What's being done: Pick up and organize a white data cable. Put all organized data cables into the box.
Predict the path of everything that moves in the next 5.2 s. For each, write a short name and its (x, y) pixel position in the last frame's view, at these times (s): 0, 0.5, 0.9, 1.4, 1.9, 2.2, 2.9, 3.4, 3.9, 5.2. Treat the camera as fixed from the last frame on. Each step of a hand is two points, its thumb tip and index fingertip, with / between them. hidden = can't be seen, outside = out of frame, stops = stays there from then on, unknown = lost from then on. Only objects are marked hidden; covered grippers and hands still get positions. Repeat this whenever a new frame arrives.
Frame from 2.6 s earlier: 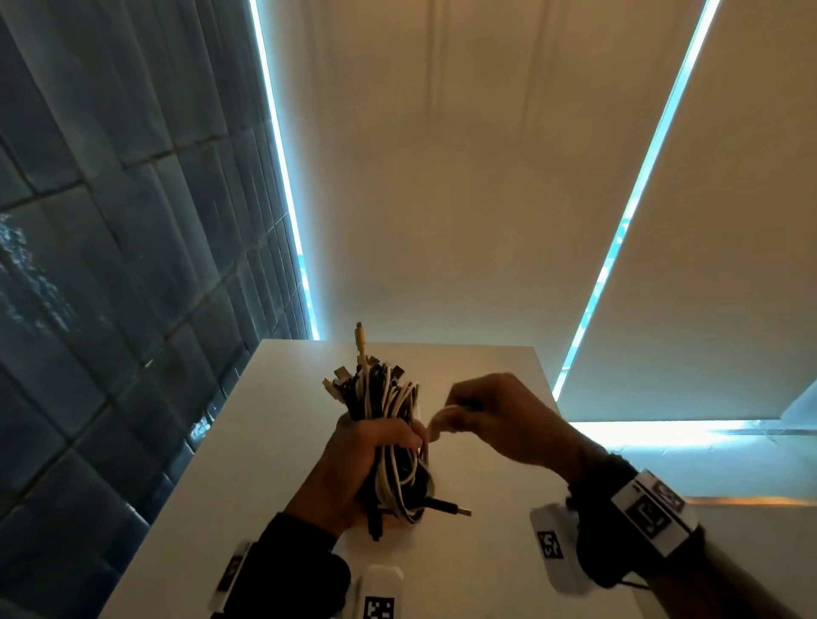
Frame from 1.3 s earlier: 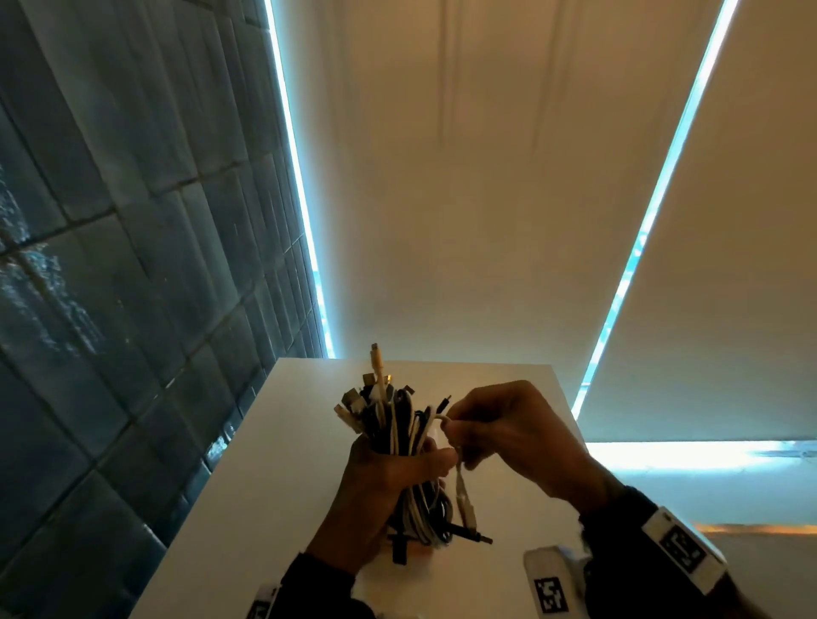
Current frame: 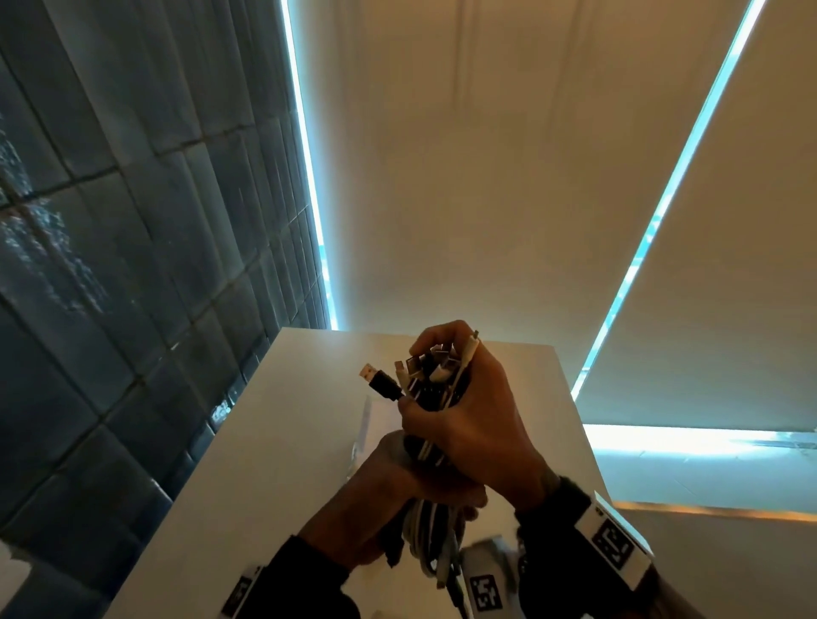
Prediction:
bundle of black and white data cables: (431, 447) (423, 454) (417, 460) (288, 464) (264, 502) (260, 505) (307, 510) (354, 609) (363, 610) (377, 542)
red box drawer: hidden hidden hidden (359, 486) (353, 486) (342, 490) (325, 507) (325, 507) (325, 507) (360, 521)
left hand: (465, 495)/(476, 462) (453, 488)/(454, 452) unknown
right hand: (400, 406)/(414, 354) (426, 438)/(413, 321) (383, 420)/(402, 356) (413, 498)/(414, 510) (390, 520)/(380, 524) (381, 536)/(376, 537) (364, 617)/outside (329, 529)/(314, 554) (329, 595)/(324, 579) (349, 516)/(381, 504)

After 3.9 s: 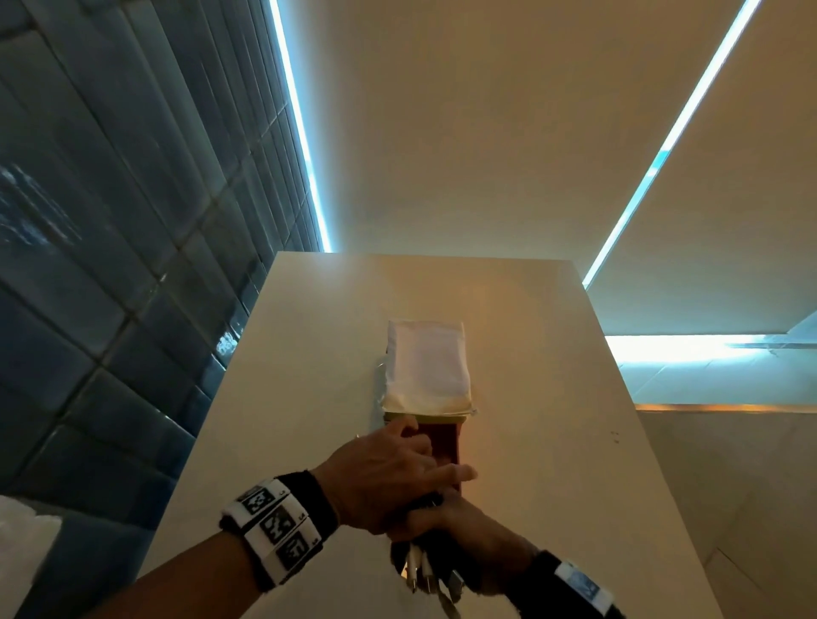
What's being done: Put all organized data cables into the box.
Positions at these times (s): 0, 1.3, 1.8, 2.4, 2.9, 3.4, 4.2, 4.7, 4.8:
bundle of black and white data cables: (425, 536) (415, 465) stops
red box drawer: (442, 449) (423, 457) (427, 456) (426, 455) (430, 460) (430, 467) stops
left hand: (422, 510)/(470, 459) (394, 484)/(400, 452) (392, 499)/(396, 459) (394, 502)/(392, 490) (436, 530)/(407, 514) (412, 505)/(400, 493) (429, 508)/(401, 493) (423, 506)/(398, 506) (424, 500)/(400, 499)
right hand: (390, 526)/(380, 509) (387, 443)/(415, 429) (446, 456)/(452, 464) (443, 505)/(449, 486) (437, 507)/(442, 493) (437, 498)/(444, 492) (437, 493)/(450, 485) (425, 493)/(436, 486) (422, 497)/(432, 487)

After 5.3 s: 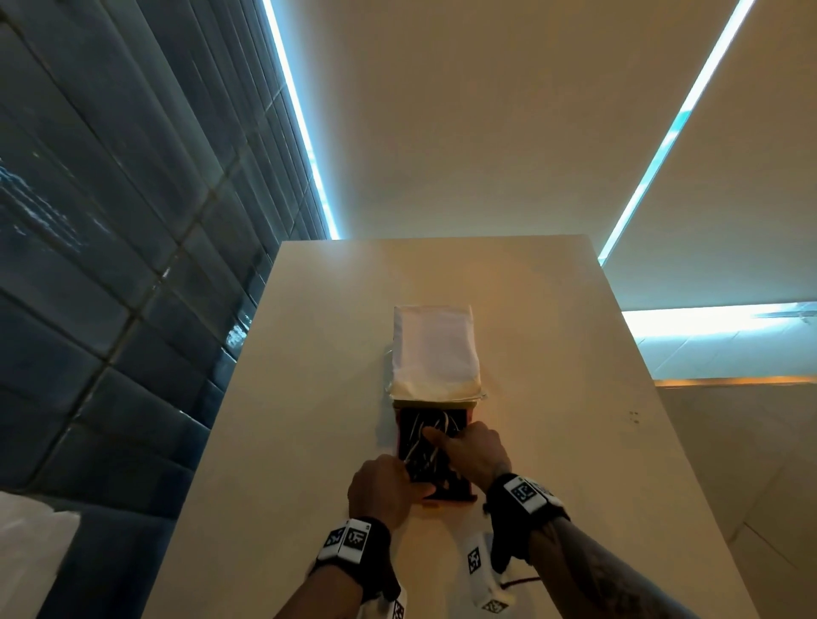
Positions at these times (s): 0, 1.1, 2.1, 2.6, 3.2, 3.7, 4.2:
bundle of black and white data cables: (430, 452) (423, 444) (434, 442) (431, 441) (430, 432) (431, 420) (431, 419)
red box drawer: (435, 458) (433, 448) (435, 451) (432, 448) (433, 439) (432, 429) (431, 427)
left hand: (434, 486)/(408, 484) (416, 468)/(411, 469) (432, 474)/(411, 470) (421, 473)/(409, 430) (419, 448)/(407, 420) (418, 432)/(401, 419) (403, 438)/(393, 409)
right hand: (427, 429)/(447, 442) (419, 411)/(437, 424) (452, 476)/(463, 464) (449, 422)/(458, 462) (457, 410)/(464, 439) (450, 440)/(471, 428) (455, 442)/(461, 396)

